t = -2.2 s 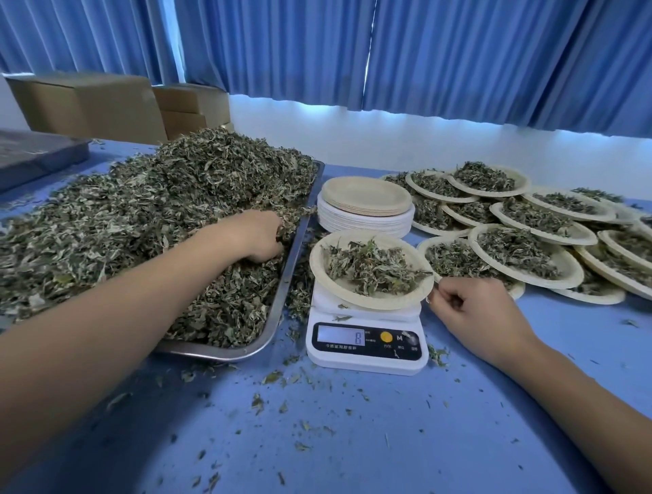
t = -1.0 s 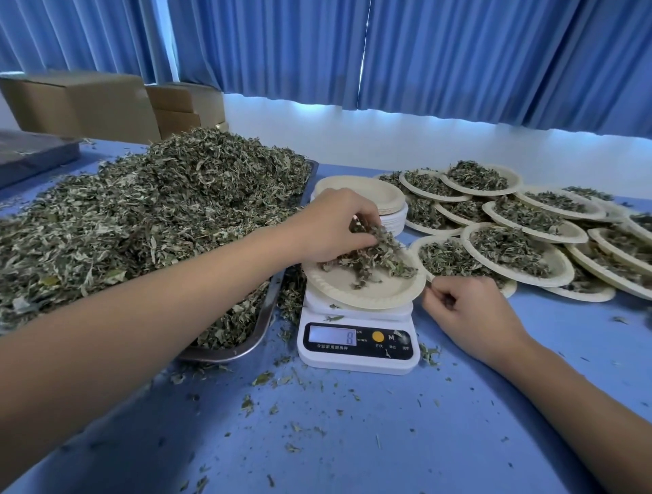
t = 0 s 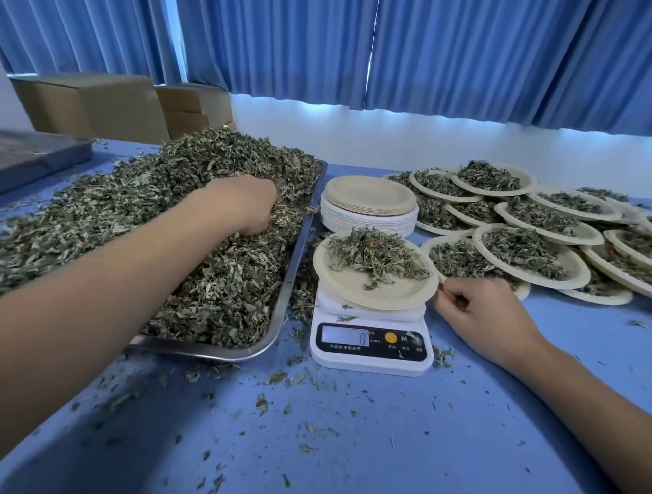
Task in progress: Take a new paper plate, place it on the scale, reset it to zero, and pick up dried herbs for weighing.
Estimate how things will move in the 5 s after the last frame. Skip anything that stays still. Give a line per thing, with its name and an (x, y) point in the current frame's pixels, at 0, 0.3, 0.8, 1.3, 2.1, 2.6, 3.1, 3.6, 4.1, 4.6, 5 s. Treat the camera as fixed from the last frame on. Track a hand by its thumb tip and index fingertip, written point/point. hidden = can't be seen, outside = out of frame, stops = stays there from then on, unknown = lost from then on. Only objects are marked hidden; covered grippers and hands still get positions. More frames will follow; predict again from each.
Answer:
left hand: (256, 217)/(261, 210) (360, 232)/(357, 218) (364, 243)/(369, 241) (354, 196)/(354, 191) (312, 198)/(314, 191) (278, 212)/(284, 201) (349, 253)/(340, 241) (331, 252)/(332, 256) (339, 233)/(334, 231) (316, 223)/(315, 220) (261, 247)/(263, 247)

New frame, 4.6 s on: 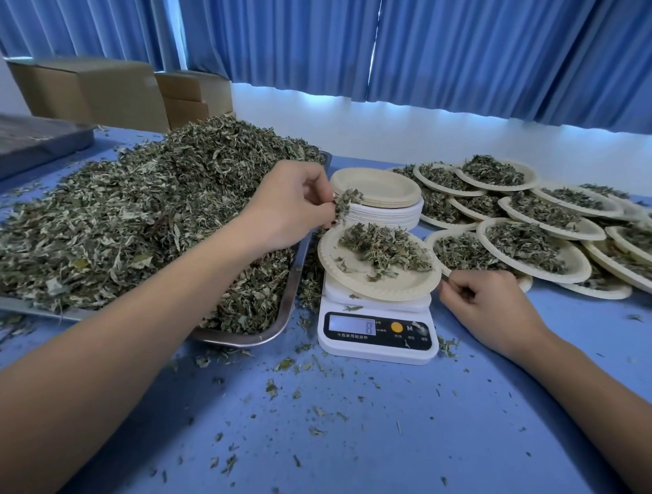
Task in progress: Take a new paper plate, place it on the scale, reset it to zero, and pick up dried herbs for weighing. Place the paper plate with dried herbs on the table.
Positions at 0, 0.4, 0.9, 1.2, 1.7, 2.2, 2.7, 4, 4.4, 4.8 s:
beige paper plate: (380, 262) (380, 262) (380, 262) (380, 262) (433, 263) outside outside outside hidden hidden
left hand: (324, 213)/(324, 210) (267, 237)/(269, 237) (273, 243)/(277, 254) (318, 222)/(327, 226) (389, 248)/(381, 230) (628, 315)/(613, 283) outside (569, 237)/(614, 238) (406, 196)/(412, 182) (379, 200)/(374, 211)
right hand: (439, 282)/(475, 306) (439, 282)/(474, 306) (439, 282)/(475, 305) (454, 251)/(459, 294) (472, 266)/(494, 279) outside outside (605, 237)/(575, 212) (447, 207)/(442, 226) (386, 196)/(384, 204)

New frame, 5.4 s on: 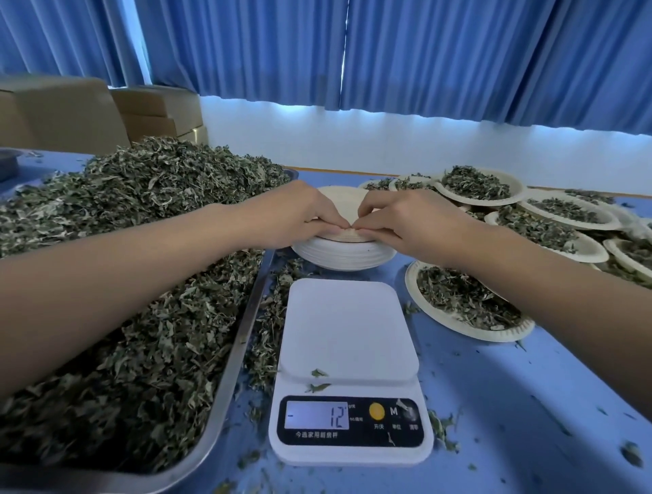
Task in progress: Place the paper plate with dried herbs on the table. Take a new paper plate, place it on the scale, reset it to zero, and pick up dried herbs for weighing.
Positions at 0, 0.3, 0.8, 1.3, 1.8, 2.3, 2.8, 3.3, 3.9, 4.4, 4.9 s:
beige paper plate: (344, 213) (345, 212) (347, 202) (351, 269) (348, 316) stops
handful of dried herbs: hidden hidden hidden hidden hidden hidden (210, 213) (199, 200) (353, 266) (359, 306) (359, 306)
left hand: (338, 231)/(355, 231) (334, 227)/(347, 231) (338, 206)/(347, 202) (334, 319)/(350, 306) (260, 246)/(266, 227) (238, 271)/(234, 264) (218, 210)/(209, 191) (207, 193)/(202, 171) (363, 271)/(366, 248) (298, 217)/(304, 210) (249, 278)/(250, 250)
right hand: (361, 226)/(358, 232) (357, 225)/(355, 231) (359, 194)/(364, 197) (393, 315)/(373, 303) (446, 325)/(478, 370) (441, 326)/(484, 374) (439, 326)/(482, 370) (433, 326)/(478, 370) (450, 313)/(493, 360) stops

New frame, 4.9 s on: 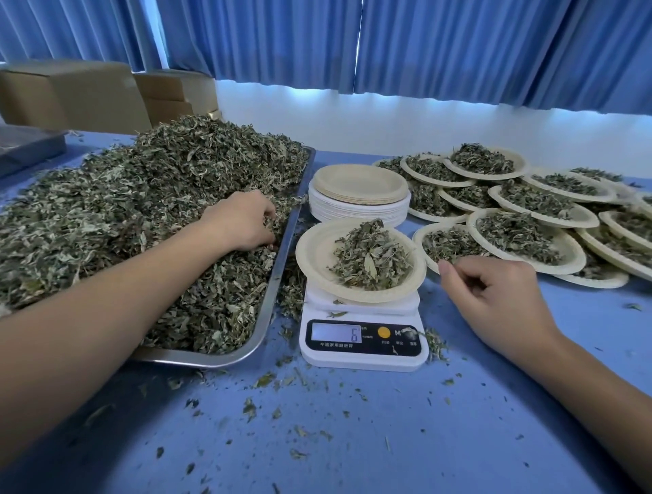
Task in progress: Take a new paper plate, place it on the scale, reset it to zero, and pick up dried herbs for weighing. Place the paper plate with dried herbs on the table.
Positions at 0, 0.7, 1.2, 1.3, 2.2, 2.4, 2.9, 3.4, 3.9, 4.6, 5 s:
beige paper plate: (361, 260) (361, 260) (361, 260) (361, 260) (457, 256) (561, 271) outside outside outside stops
handful of dried herbs: (370, 256) (370, 256) (370, 256) (370, 256) (472, 251) (581, 267) outside outside outside outside hidden
left hand: (275, 238)/(275, 215) (273, 232)/(270, 225) (272, 200)/(272, 199) (270, 205)/(271, 204) (413, 216)/(390, 236) (508, 232)/(488, 243) outside outside/(633, 300) (627, 300)/(617, 299) (424, 222)/(429, 232) (367, 197)/(361, 199)
right hand: (444, 262)/(478, 297) (443, 263)/(479, 298) (442, 264)/(476, 300) (442, 264)/(476, 300) (502, 271)/(519, 270) (615, 285)/(636, 298) outside outside outside (438, 234)/(442, 253) (379, 188)/(370, 198)

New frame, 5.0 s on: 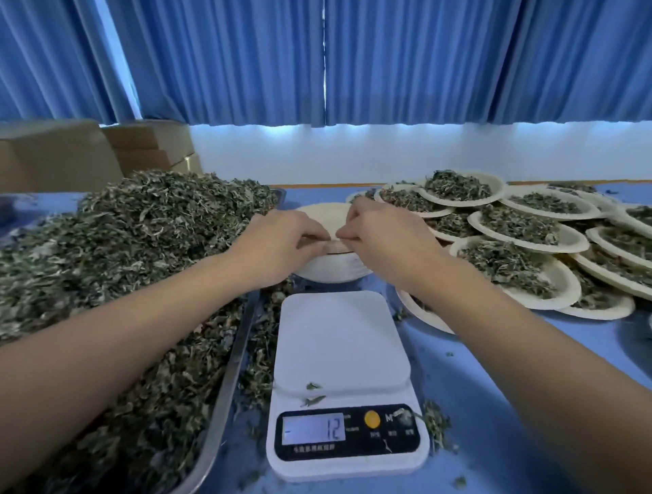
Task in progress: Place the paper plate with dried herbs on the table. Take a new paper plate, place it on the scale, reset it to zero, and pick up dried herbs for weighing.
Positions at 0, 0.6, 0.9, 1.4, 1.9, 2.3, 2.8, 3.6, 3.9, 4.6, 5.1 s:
beige paper plate: (328, 225) (330, 226) (329, 224) (329, 225) (329, 216) (337, 277) (350, 326) stops
handful of dried herbs: hidden hidden hidden hidden hidden hidden hidden (216, 259) (219, 229) (356, 308) (356, 308)
left hand: (338, 245)/(333, 246) (323, 247)/(329, 243) (323, 247)/(330, 244) (321, 246)/(329, 244) (322, 222)/(323, 228) (322, 318)/(336, 305) (250, 276)/(248, 259) (215, 272)/(217, 261) (223, 237)/(226, 225) (336, 242)/(331, 255) (232, 295)/(243, 283)
right hand: (351, 232)/(342, 244) (344, 233)/(350, 245) (333, 239)/(340, 248) (332, 239)/(347, 247) (345, 213)/(353, 214) (394, 271)/(388, 276) (440, 349)/(461, 372) (434, 357)/(457, 378) stops

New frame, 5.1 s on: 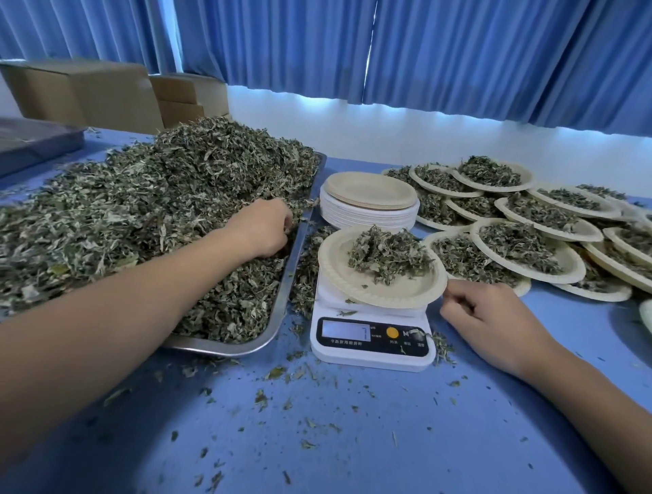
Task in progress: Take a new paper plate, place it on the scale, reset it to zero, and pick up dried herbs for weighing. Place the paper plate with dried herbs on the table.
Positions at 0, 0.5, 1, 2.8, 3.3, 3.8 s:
beige paper plate: (382, 267) (382, 267) (386, 265) outside outside outside
handful of dried herbs: (389, 255) (389, 255) (394, 254) outside outside outside
left hand: (279, 234)/(288, 226) (301, 196)/(304, 201) (346, 227)/(340, 230) (637, 197)/(639, 198) (629, 201)/(643, 209) (638, 189)/(647, 195)
right hand: (447, 304)/(468, 321) (455, 289)/(463, 314) (442, 278)/(450, 295) outside outside outside

